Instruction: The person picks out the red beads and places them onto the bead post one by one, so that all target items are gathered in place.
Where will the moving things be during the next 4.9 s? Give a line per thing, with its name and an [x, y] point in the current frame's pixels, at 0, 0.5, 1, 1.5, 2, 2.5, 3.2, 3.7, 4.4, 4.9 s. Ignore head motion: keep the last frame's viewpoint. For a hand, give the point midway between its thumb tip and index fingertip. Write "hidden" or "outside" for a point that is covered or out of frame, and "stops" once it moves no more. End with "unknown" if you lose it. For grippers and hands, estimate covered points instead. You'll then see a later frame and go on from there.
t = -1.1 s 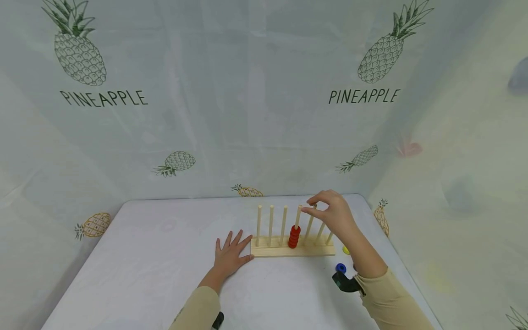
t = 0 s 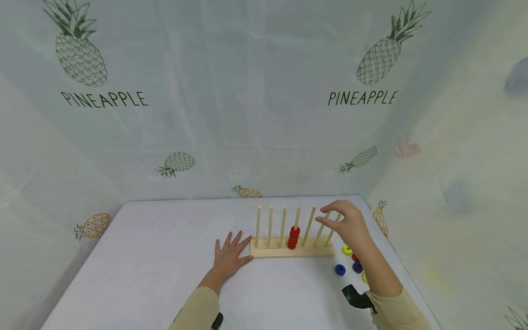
right hand: [322, 219] [330, 228] [339, 234] [343, 238] [349, 247] [353, 255] [358, 263] [365, 265] [370, 268] [371, 268]

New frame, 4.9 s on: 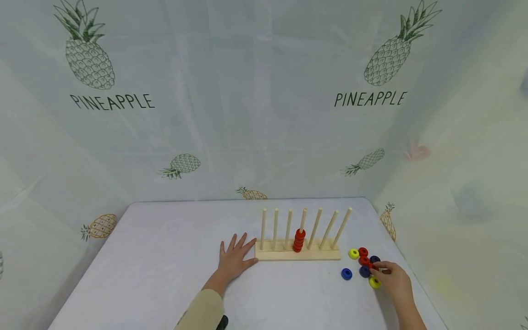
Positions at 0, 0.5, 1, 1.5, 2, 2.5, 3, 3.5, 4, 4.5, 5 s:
red wooden bead: [373, 266] [373, 266] [372, 265] [371, 265] [369, 260] [362, 255] [354, 250] [346, 244] [337, 236] [333, 233] [328, 228]
right hand: [378, 273] [378, 272] [377, 272] [377, 270] [373, 264] [363, 258] [355, 253] [347, 248] [340, 241] [335, 236] [331, 233]

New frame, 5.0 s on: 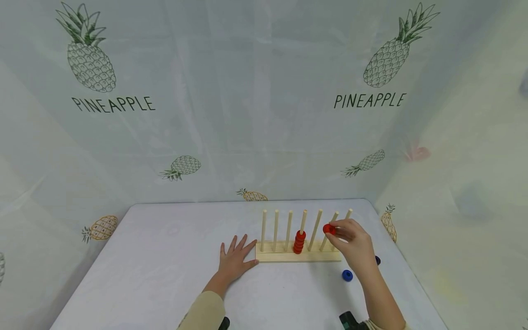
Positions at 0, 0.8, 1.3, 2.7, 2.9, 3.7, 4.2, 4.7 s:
red wooden bead: [328, 229] [320, 220] [317, 216] [307, 210] stops
right hand: [331, 234] [322, 224] [319, 220] [309, 212] stops

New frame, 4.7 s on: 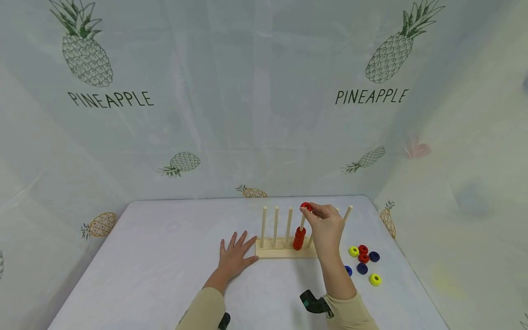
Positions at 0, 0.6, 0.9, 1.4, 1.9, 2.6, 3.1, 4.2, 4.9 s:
red wooden bead: [306, 207] [306, 209] [305, 209] [302, 226] stops
right hand: [307, 208] [307, 210] [306, 210] [308, 213] [313, 219] [326, 228] [337, 233] [357, 252] [366, 261]

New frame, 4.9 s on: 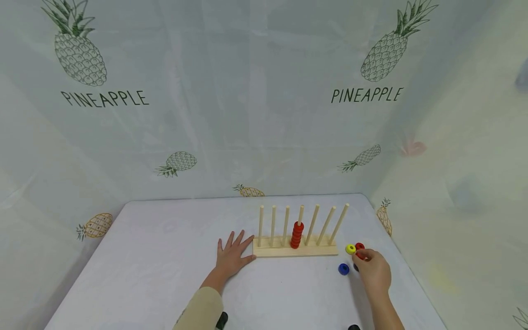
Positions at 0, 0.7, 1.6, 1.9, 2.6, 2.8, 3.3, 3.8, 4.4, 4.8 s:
red wooden bead: [361, 256] [361, 256] [361, 255] [361, 255] [361, 255] [360, 255] [354, 252] [348, 250] [337, 244] [330, 241]
right hand: [362, 259] [364, 262] [365, 260] [365, 260] [365, 260] [363, 260] [357, 257] [351, 254] [340, 248] [333, 244]

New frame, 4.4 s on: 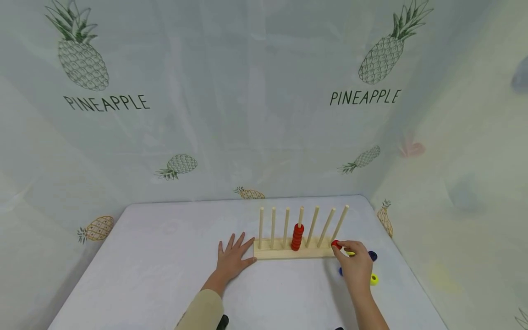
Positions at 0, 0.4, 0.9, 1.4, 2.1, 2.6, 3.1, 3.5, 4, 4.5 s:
red wooden bead: [337, 245] [330, 241] [324, 235] [321, 224] [316, 213] [311, 208] [307, 207] [306, 206] [303, 207] [301, 208]
right hand: [340, 249] [333, 245] [326, 240] [323, 230] [318, 219] [313, 213] [309, 212] [307, 211] stops

